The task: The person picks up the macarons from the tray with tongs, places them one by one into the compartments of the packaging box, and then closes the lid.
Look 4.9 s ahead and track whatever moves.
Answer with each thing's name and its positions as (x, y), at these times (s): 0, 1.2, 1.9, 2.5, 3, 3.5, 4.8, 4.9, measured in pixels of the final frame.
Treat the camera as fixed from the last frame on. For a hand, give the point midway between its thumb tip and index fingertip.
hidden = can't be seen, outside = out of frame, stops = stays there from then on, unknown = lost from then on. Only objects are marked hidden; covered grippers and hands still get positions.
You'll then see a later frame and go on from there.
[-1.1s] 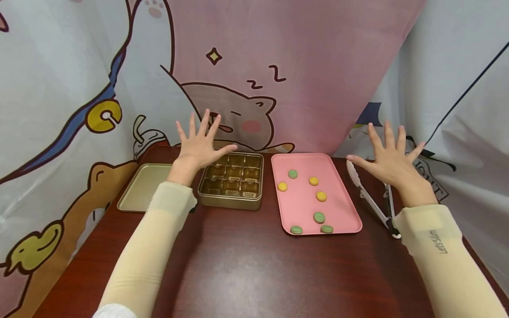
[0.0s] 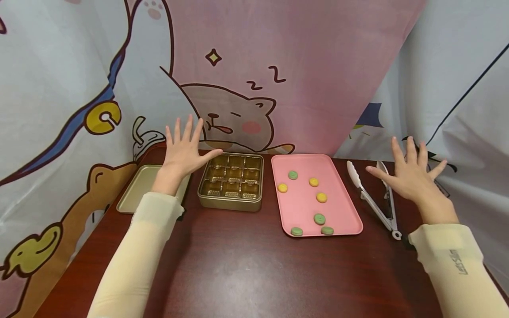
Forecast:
right hand: (390, 152) (397, 176) (397, 183) (399, 189) (394, 195) (390, 198) stops

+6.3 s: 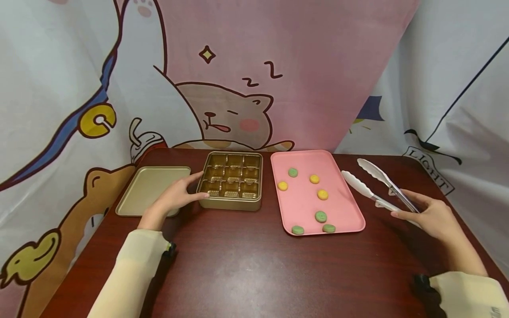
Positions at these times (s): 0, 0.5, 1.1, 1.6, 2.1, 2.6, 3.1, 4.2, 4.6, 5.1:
metal tongs with white tips: (385, 197) (383, 206) (384, 226) (382, 235) (379, 239) (377, 238) (378, 236) (364, 222) (356, 219) (344, 215)
green macaron: (329, 228) (329, 228) (329, 228) (329, 228) (329, 228) (328, 227) (330, 223) (318, 210) (311, 208) (301, 204)
right hand: (403, 201) (402, 211) (403, 230) (402, 238) (401, 242) (398, 240) (399, 237) (383, 226) (375, 223) (363, 219)

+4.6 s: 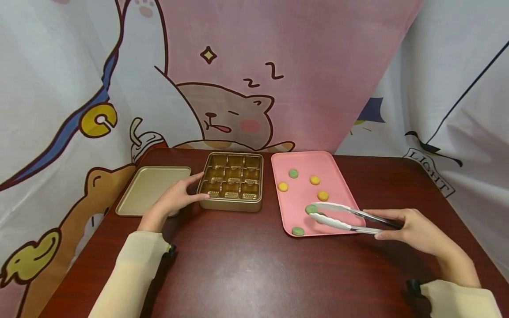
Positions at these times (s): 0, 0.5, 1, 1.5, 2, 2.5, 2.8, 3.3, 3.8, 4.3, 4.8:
metal tongs with white tips: (356, 221) (345, 216) (334, 212) (321, 205) (309, 199) (299, 197) (295, 197) (290, 195) (292, 196) (309, 202) (323, 208)
green macaron: (311, 209) (301, 205) (292, 203) (281, 197) (269, 191) (261, 189) (258, 189) (253, 189) (250, 196) stops
right hand: (375, 225) (363, 220) (354, 215) (341, 208) (327, 203) (319, 202) (315, 201) (309, 201) (311, 200) (328, 205) (343, 211)

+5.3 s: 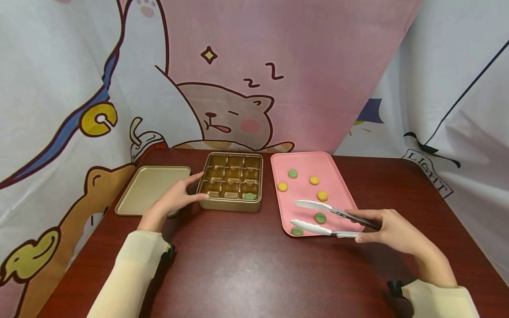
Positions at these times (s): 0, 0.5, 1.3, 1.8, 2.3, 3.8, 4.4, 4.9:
metal tongs with white tips: (336, 223) (340, 231) (336, 225) (333, 222) (333, 222) (319, 199) (310, 193) (298, 186)
green macaron: (297, 232) (297, 232) (295, 220) (295, 213) (294, 213) (285, 186) (274, 179) (263, 175)
right hand: (356, 225) (362, 233) (355, 229) (353, 227) (353, 228) (342, 206) (330, 198) (317, 191)

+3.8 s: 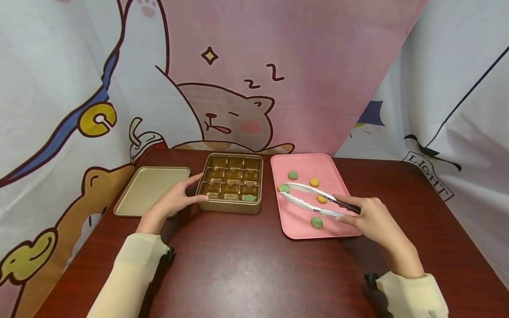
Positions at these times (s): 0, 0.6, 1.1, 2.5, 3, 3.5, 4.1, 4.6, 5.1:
metal tongs with white tips: (320, 201) (310, 195) (298, 188) (287, 184) (296, 185) (310, 187) (328, 193) (336, 201) (347, 216)
green macaron: (285, 188) (274, 181) (263, 177) (250, 184) stops
right hand: (342, 209) (330, 201) (317, 193) (305, 188) (315, 190) (330, 192) (348, 198) (358, 207) (367, 222)

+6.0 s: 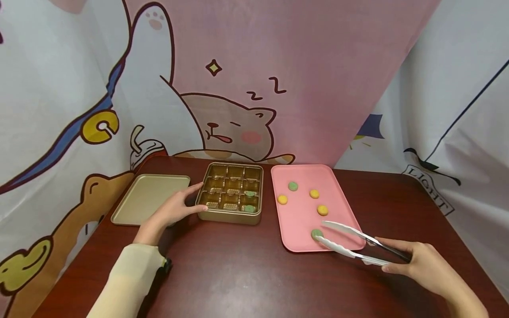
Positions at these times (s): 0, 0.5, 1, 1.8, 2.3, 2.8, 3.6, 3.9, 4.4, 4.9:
metal tongs with white tips: (364, 247) (359, 242) (360, 244) (361, 242) (356, 235) (353, 228) (345, 213) (340, 209) (328, 205) (318, 199)
green macaron: (317, 234) (318, 227) (318, 227) (319, 222) (315, 214) (313, 207) (309, 192) (303, 188) (293, 184) (282, 180)
right hand: (386, 255) (380, 250) (383, 252) (382, 250) (374, 243) (371, 236) (366, 222) (360, 218) (347, 214) (335, 209)

